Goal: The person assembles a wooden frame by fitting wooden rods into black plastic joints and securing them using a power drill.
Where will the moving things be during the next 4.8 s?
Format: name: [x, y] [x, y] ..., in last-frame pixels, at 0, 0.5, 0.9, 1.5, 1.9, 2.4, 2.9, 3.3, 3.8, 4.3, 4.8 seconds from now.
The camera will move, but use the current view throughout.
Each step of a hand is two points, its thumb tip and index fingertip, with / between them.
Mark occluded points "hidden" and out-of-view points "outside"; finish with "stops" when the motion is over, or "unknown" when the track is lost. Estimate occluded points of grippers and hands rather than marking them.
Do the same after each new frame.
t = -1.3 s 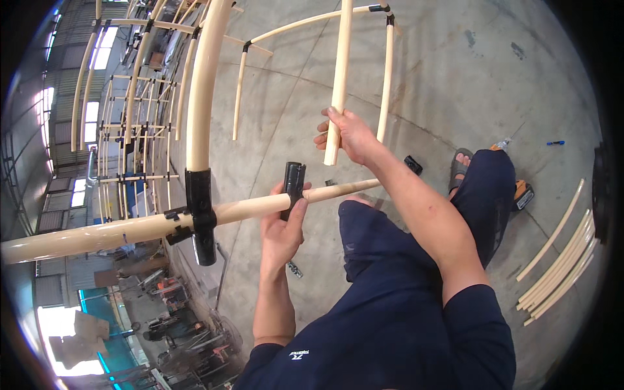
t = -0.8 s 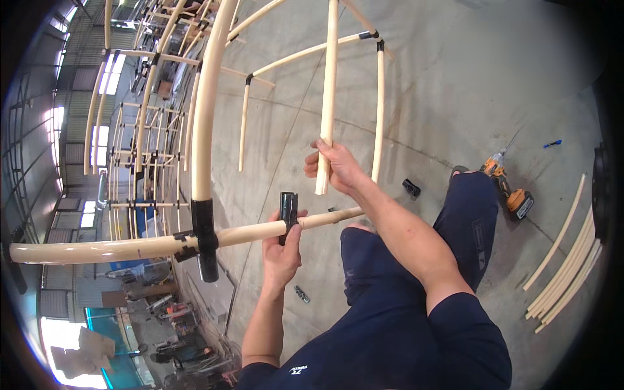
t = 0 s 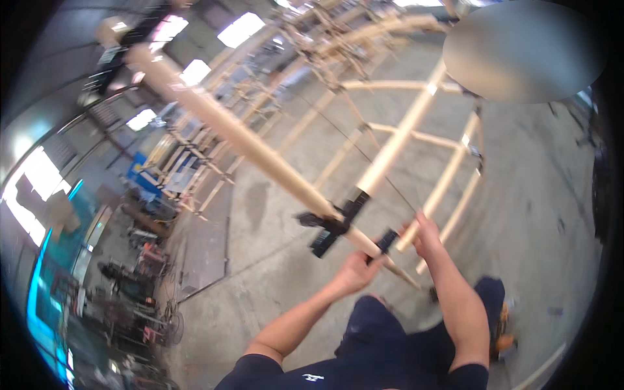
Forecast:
black cross joint: [336, 224] [336, 224] [336, 224] [336, 224] [333, 226] [325, 222] [330, 210] [330, 211] [326, 210] [326, 210] [316, 204]
left hand: [376, 261]/[374, 247] [387, 260]/[378, 245] [376, 267]/[369, 253] [329, 253]/[335, 233] [336, 247]/[343, 231] [338, 236]/[349, 227] [340, 211]/[344, 213] [335, 209]/[341, 213] [342, 214]/[351, 215] [347, 216]/[353, 212] [314, 236]/[295, 221]
right hand: [411, 211]/[405, 217] [421, 216]/[422, 217] [413, 220]/[404, 226] [412, 233]/[416, 245] [381, 199]/[357, 174] [357, 194]/[339, 184] [357, 178]/[339, 172] [353, 181]/[336, 165] [331, 169]/[315, 142] [276, 191]/[280, 197] [317, 180]/[326, 185]

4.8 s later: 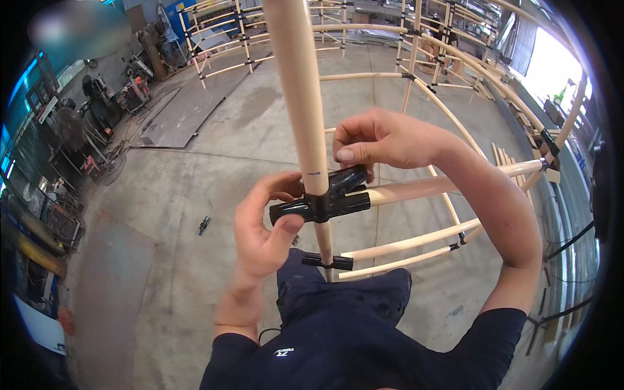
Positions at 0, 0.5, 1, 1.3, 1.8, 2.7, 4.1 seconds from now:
left hand: [288, 214]/[282, 175] [302, 177]/[315, 165] [311, 178]/[309, 178] [308, 183]/[305, 187] [314, 180]/[315, 187] [312, 187]/[324, 186] [313, 156]/[313, 176]
right hand: [338, 154]/[341, 163] [344, 195]/[357, 172] [339, 196]/[342, 166] [337, 197]/[342, 169] [341, 194]/[341, 168] [343, 196]/[343, 167] [349, 195]/[352, 168]

